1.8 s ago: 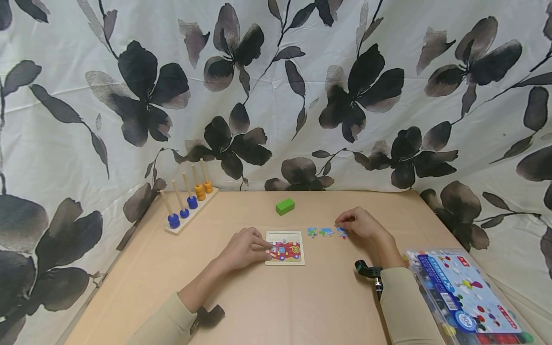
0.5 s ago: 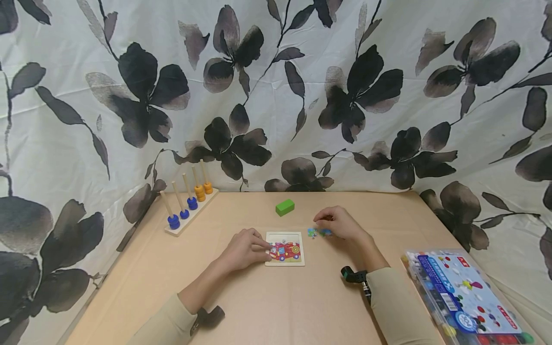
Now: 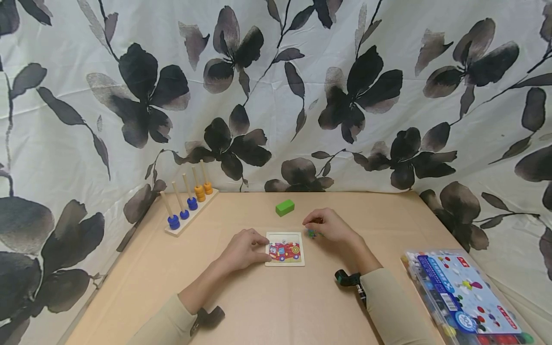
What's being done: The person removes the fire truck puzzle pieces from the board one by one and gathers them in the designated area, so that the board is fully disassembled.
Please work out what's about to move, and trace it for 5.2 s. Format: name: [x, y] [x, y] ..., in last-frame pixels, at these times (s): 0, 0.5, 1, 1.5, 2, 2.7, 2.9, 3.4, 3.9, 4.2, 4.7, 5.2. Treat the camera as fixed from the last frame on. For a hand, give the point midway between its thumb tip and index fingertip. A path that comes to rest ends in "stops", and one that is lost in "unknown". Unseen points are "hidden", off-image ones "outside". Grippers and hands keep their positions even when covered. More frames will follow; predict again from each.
right hand: [303, 226] [291, 232] [283, 237] [276, 244] [273, 249] [273, 250] [273, 250] [273, 249] [274, 249] [274, 249] [275, 245] [277, 244]

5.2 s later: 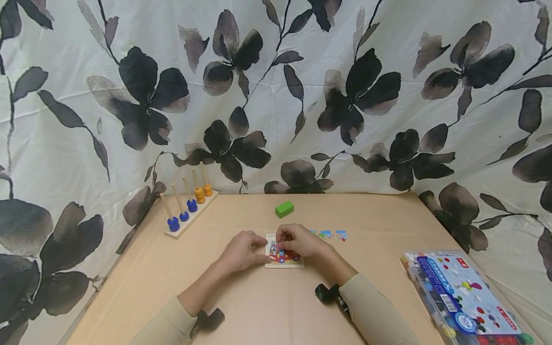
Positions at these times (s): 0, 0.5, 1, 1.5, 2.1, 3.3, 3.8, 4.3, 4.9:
puzzle piece with truck front: [274, 247] [277, 244] [284, 241] [294, 236] [306, 238] [313, 246] stops
right hand: [276, 245] [279, 243] [287, 238] [298, 234] [308, 234] [315, 243] stops

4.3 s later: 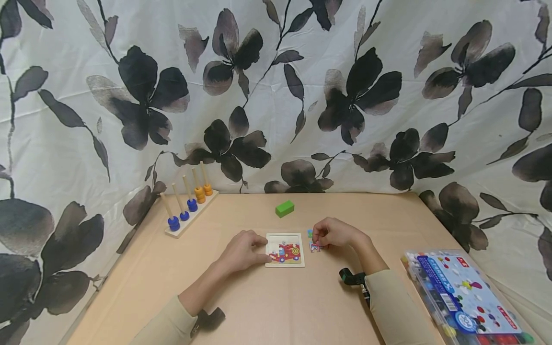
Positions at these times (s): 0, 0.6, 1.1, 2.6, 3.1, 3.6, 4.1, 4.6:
right hand: [317, 245] [317, 245] [316, 245] [297, 233] [289, 239] [282, 246] [280, 249] [279, 250]

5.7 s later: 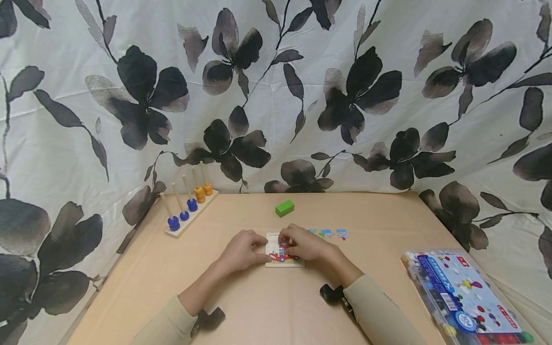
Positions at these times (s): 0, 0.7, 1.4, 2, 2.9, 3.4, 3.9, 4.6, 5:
puzzle piece with blue truck window: [283, 249] [283, 249] [284, 248] [286, 247] [298, 244] [307, 244] [315, 244] [325, 245] [328, 246]
right hand: [280, 250] [280, 249] [281, 245] [283, 244] [296, 239] [306, 238] [315, 240] [324, 240] [328, 242]

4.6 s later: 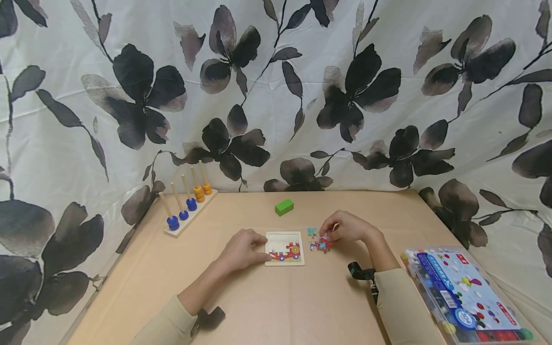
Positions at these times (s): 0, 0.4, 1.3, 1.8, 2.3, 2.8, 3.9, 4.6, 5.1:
right hand: [324, 239] [328, 241] [327, 242] [326, 243] [326, 242] [325, 241] [307, 230] [298, 235] [293, 241]

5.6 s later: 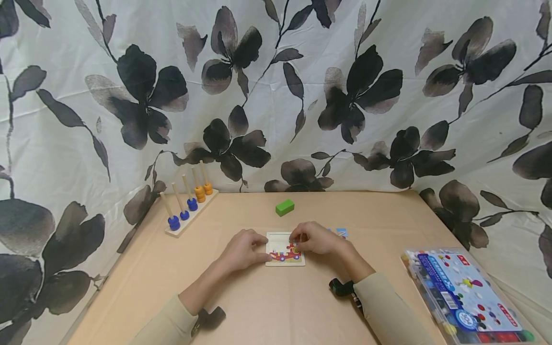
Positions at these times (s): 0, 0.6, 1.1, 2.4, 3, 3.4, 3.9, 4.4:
puzzle piece with yellow hose reel: [293, 248] [293, 248] [294, 247] [301, 243] [319, 238] [326, 238] [334, 240] [340, 243]
right hand: [291, 247] [290, 249] [290, 248] [299, 239] [318, 234] [325, 233] [333, 235] [339, 237]

